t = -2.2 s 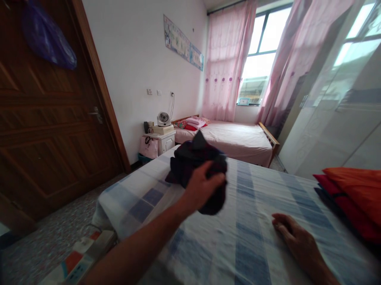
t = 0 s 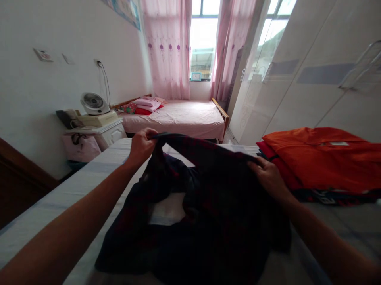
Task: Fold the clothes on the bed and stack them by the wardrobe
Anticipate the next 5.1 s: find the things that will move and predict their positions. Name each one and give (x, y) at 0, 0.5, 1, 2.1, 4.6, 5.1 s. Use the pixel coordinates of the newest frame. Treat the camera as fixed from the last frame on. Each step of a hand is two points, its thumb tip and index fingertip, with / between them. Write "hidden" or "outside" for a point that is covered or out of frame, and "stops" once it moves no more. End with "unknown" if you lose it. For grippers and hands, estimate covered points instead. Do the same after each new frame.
dark navy shirt with red and green pattern: (211, 210) (211, 219) (213, 228) (198, 230) (192, 211) (194, 219)
left hand: (158, 141)/(159, 136) (154, 182)/(157, 176) (99, 188)/(106, 184) (139, 191)/(142, 187) (102, 266)/(117, 248) outside/(121, 243)
right hand: (246, 164)/(243, 162) (268, 209)/(272, 201) (318, 220)/(311, 212) (222, 169)/(222, 169) (245, 252)/(233, 239) outside/(257, 276)

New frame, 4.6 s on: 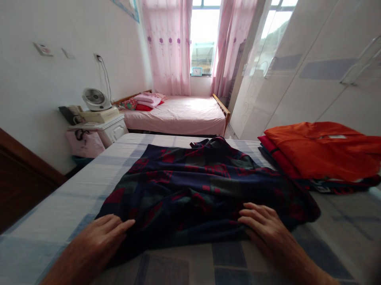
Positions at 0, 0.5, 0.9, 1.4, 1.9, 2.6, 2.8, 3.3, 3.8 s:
dark navy shirt with red and green pattern: (199, 196) (202, 203) (204, 208) (207, 209) (208, 177) (211, 176) (212, 177) (214, 178) (208, 174)
left hand: (123, 242)/(134, 227) (127, 263)/(139, 222) (87, 259)/(112, 243) (94, 242)/(105, 237) (137, 151)/(138, 155) (134, 182)/(139, 185) (128, 166)/(133, 167) (155, 165)/(157, 158) (154, 156)/(152, 151)
right hand: (247, 231)/(236, 220) (271, 255)/(258, 249) (292, 276)/(271, 264) outside/(242, 280) (257, 150)/(256, 145) (283, 202)/(277, 197) (282, 204)/(280, 193) (217, 202)/(209, 202) (241, 150)/(245, 140)

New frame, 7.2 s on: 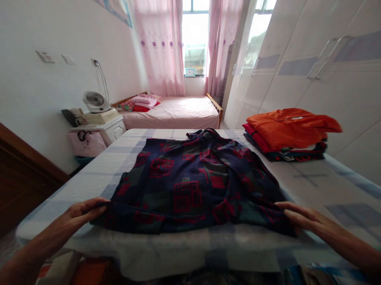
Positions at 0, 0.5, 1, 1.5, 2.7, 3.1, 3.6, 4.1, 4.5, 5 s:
dark navy shirt with red and green pattern: (195, 180) (196, 181) (193, 169) (195, 168) (196, 177) stops
left hand: (107, 208)/(110, 203) (105, 207)/(108, 204) (127, 170)/(126, 170) (128, 180)/(127, 173) (146, 162)/(143, 165) (146, 159)/(140, 163) (135, 153)/(137, 155) (139, 155)/(138, 155) (152, 146)/(152, 145) (155, 161)/(157, 162)
right hand: (287, 214)/(275, 207) (279, 202)/(273, 198) (261, 160)/(261, 154) (271, 179)/(267, 178) (240, 176)/(238, 168) (238, 178)/(236, 172) stops

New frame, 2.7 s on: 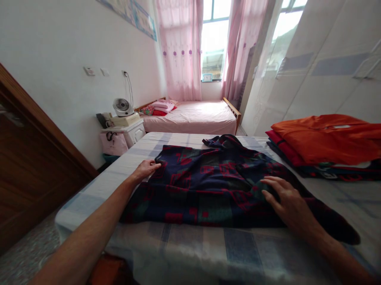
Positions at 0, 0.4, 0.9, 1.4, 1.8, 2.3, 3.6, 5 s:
dark navy shirt with red and green pattern: (211, 186) (210, 186) (210, 185) (210, 185) (211, 189) (211, 186) (221, 183) (222, 183)
left hand: (163, 165)/(160, 168) (163, 163)/(157, 166) (153, 155)/(154, 158) (156, 157)/(155, 158) (168, 150)/(168, 149) (171, 166)/(172, 166) (200, 172)/(200, 165) (225, 128)/(226, 127)
right hand: (264, 191)/(261, 181) (261, 193)/(258, 185) (261, 194)/(257, 187) (261, 195)/(257, 187) (261, 197)/(257, 188) (262, 194)/(257, 187) (324, 203)/(313, 195) (319, 208)/(313, 208)

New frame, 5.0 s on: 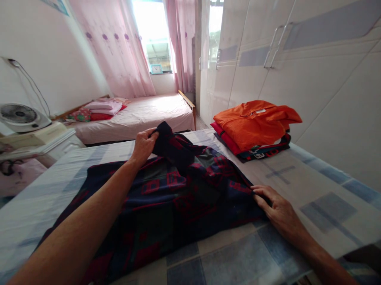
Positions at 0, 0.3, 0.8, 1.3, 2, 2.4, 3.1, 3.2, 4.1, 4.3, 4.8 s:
dark navy shirt with red and green pattern: (167, 202) (164, 201) (158, 206) (163, 204) (159, 206) (158, 206) (150, 211) (150, 211) (150, 211) (150, 211) (156, 199)
left hand: (160, 133)/(164, 130) (127, 131)/(127, 125) (110, 155)/(113, 155) unknown
right hand: (255, 195)/(252, 195) (254, 195)/(251, 195) (246, 196)/(242, 187) (229, 194)/(224, 189) (230, 199)/(225, 197) (233, 202)/(228, 203) (210, 205)/(201, 192) (207, 205)/(199, 192) (179, 216)/(169, 198) (190, 201)/(186, 187) (203, 148)/(203, 144)

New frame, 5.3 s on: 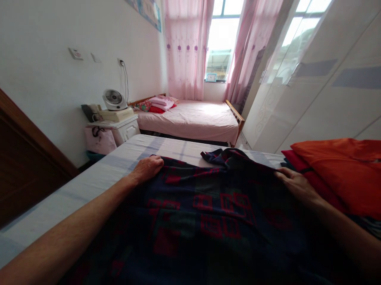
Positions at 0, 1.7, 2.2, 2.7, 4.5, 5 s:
dark navy shirt with red and green pattern: (208, 223) (207, 224) (210, 221) (211, 222) (218, 255) (210, 256)
left hand: (162, 165)/(161, 169) (147, 174)/(152, 170) (154, 157)/(154, 154) (152, 156)/(155, 153) (123, 211)/(136, 206) (143, 179)/(142, 183)
right hand: (275, 172)/(272, 174) (283, 174)/(279, 175) unknown

